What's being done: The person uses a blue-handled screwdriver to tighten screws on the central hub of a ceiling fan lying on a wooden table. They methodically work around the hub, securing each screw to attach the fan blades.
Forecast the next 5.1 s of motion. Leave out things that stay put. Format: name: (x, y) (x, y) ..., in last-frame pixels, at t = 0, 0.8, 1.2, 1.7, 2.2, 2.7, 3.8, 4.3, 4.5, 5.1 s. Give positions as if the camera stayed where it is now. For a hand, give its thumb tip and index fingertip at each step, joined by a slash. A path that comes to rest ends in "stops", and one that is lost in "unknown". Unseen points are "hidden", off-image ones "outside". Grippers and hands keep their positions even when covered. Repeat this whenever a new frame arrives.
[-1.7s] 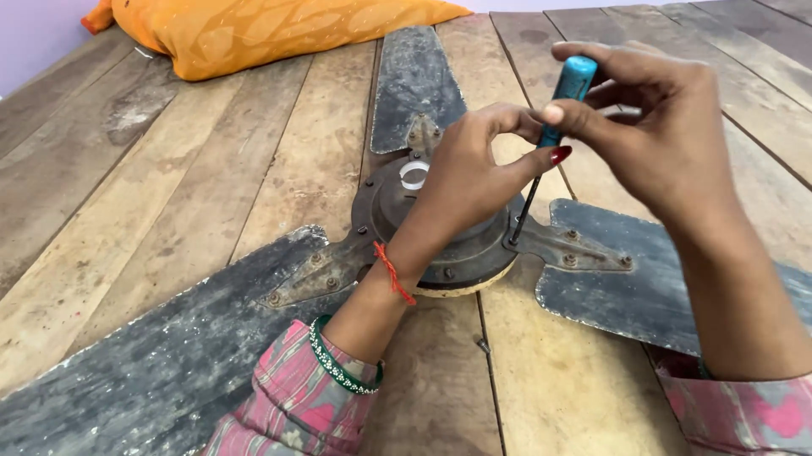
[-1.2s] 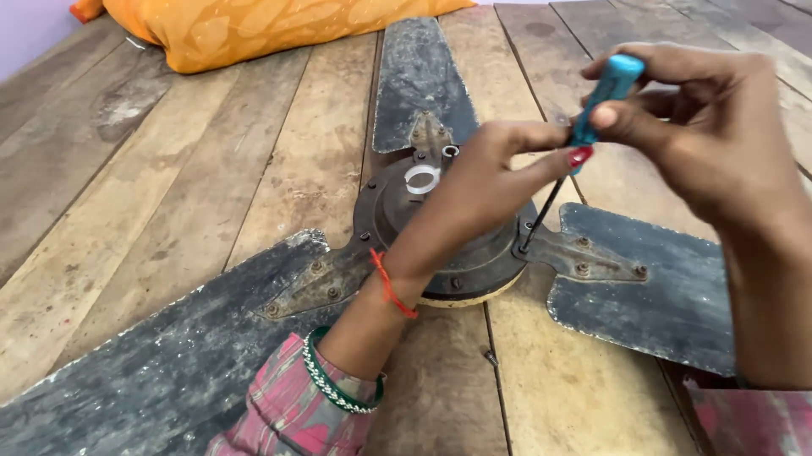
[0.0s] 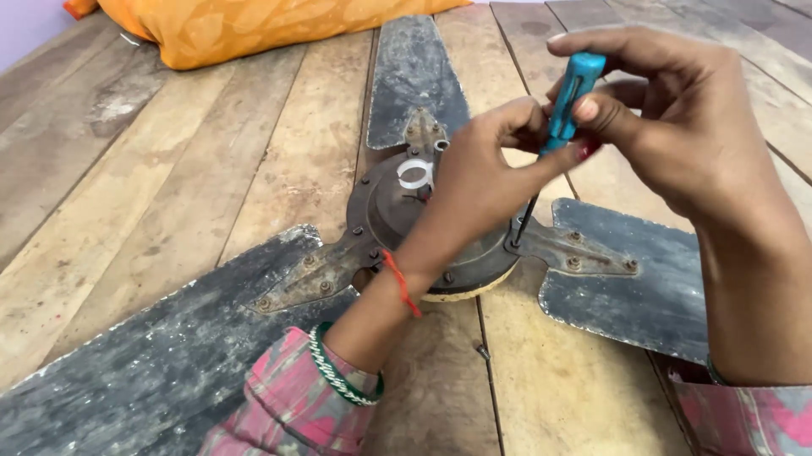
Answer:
left hand: (588, 149)/(557, 149) (577, 142)/(541, 154) (578, 144)/(552, 148) (574, 143)/(553, 137) (592, 158)/(545, 150) (586, 160)/(566, 132) (574, 148)/(563, 140) (576, 142)/(551, 121) (563, 145)/(551, 129) (577, 147)/(531, 138)
right hand: (572, 103)/(561, 48) (549, 108)/(552, 37) (554, 113)/(555, 49) (583, 103)/(557, 37) (571, 119)/(568, 51) (599, 108)/(590, 56) (574, 100)/(571, 57) (569, 100)/(571, 46) (560, 117)/(570, 51) (559, 110)/(559, 56)

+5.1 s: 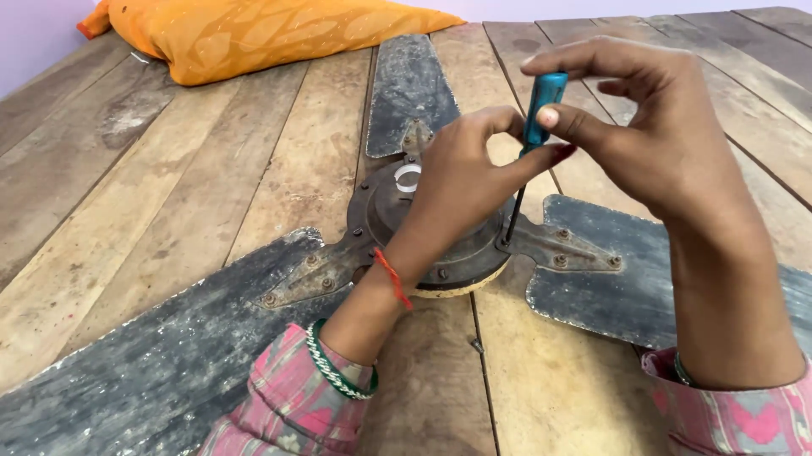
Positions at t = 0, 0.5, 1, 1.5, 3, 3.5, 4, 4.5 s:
left hand: (562, 155)/(520, 147) (550, 148)/(542, 136) (550, 160)/(523, 154) (547, 142)/(533, 133) (550, 153)/(534, 139) (551, 151)/(527, 141) (548, 144)/(533, 137) (554, 150)/(538, 133)
right hand: (543, 120)/(542, 72) (546, 103)/(575, 32) (527, 101)/(548, 68) (557, 85)/(557, 55) (530, 111)/(547, 58) (529, 127)/(533, 57) (526, 115)/(537, 45) (542, 118)/(557, 59)

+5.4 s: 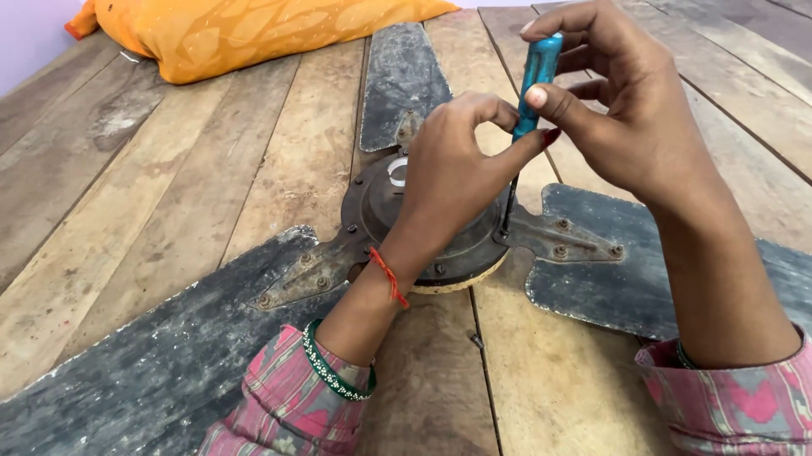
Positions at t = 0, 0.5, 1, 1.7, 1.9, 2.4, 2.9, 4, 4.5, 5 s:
blue-handled screwdriver: (528, 117) (526, 117) (534, 116) (531, 116) (525, 116) (535, 116) (537, 117) (464, 69) (402, 58) (398, 68)
left hand: (545, 137)/(503, 131) (545, 129)/(520, 123) (545, 132)/(530, 118) (552, 132)/(523, 117) (551, 138)/(518, 132) (546, 131)/(526, 124) (549, 131)/(528, 113) (488, 83)/(481, 97) (414, 24)/(430, 36) (416, 15)/(434, 35)
right hand: (529, 97)/(538, 40) (523, 101)/(532, 38) (550, 79)/(557, 31) (548, 89)/(541, 32) (527, 111)/(540, 47) (553, 85)/(549, 34) (538, 80)/(555, 30) (531, 99)/(531, 69) (500, 243)/(512, 222) (504, 228)/(499, 227)

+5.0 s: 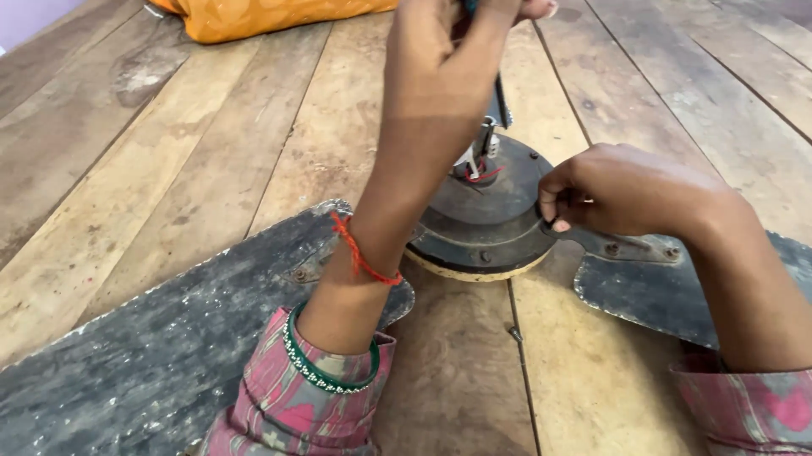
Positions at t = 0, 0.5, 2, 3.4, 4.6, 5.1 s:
blue-handled screwdriver: (482, 32) hidden (504, 95) (507, 98) (568, 86) (521, 23)
small dark screw: (547, 225) (549, 215) (553, 221) hidden (517, 316) (517, 316)
left hand: outside outside/(495, 26) outside/(481, 40) (505, 14)/(470, 48) (585, 95)/(566, 78) (533, 30)/outside
right hand: (556, 220)/(550, 219) (556, 241)/(535, 209) (564, 221)/(571, 212) (519, 299)/(520, 307) (531, 255)/(544, 220) (508, 66)/(504, 49)

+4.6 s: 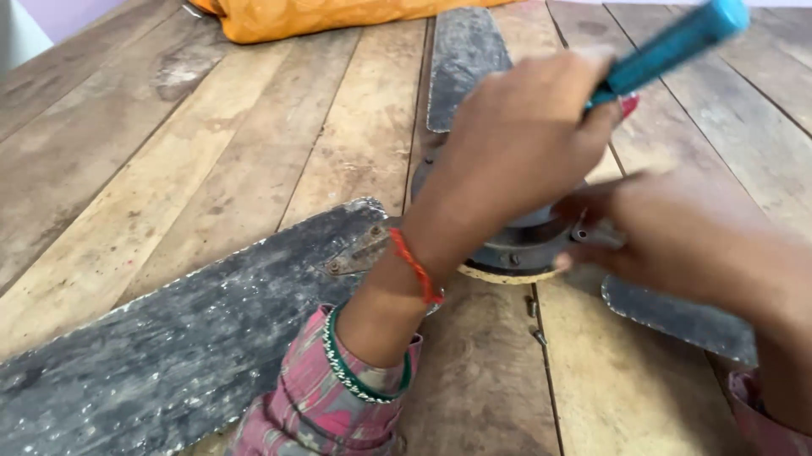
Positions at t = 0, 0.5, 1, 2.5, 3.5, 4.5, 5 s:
blue-handled screwdriver: (609, 89) (567, 24) (508, 95) (485, 114) (436, 102) (449, 101) (430, 123)
left hand: (627, 99)/(607, 81) (579, 31)/outside (528, 100)/(485, 73) (456, 311)/(417, 226) stops
right hand: (558, 259)/(571, 225) (545, 67)/(542, 51) (507, 123)/(508, 65) (447, 140)/(507, 31) (420, 111)/(455, 95) (428, 119)/outside (405, 98)/(411, 32)

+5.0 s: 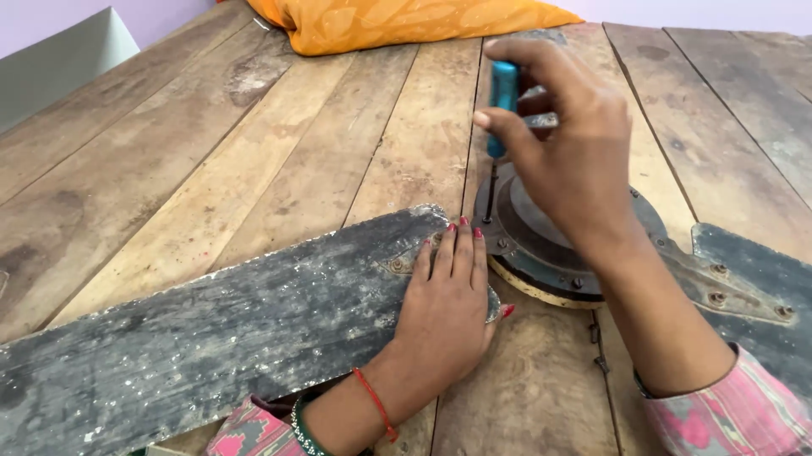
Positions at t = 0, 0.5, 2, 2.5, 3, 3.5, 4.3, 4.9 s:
blue-handled screwdriver: (499, 133) (508, 136) (529, 125) (528, 129) (525, 129) (529, 130) (499, 124) (522, 125)
right hand: (478, 112)/(493, 57) (513, 121)/(499, 77) (547, 93)/(550, 50) (530, 108)/(544, 44) (530, 108)/(533, 53) (543, 105)/(535, 48) (488, 117)/(506, 54) (501, 97)/(538, 55)

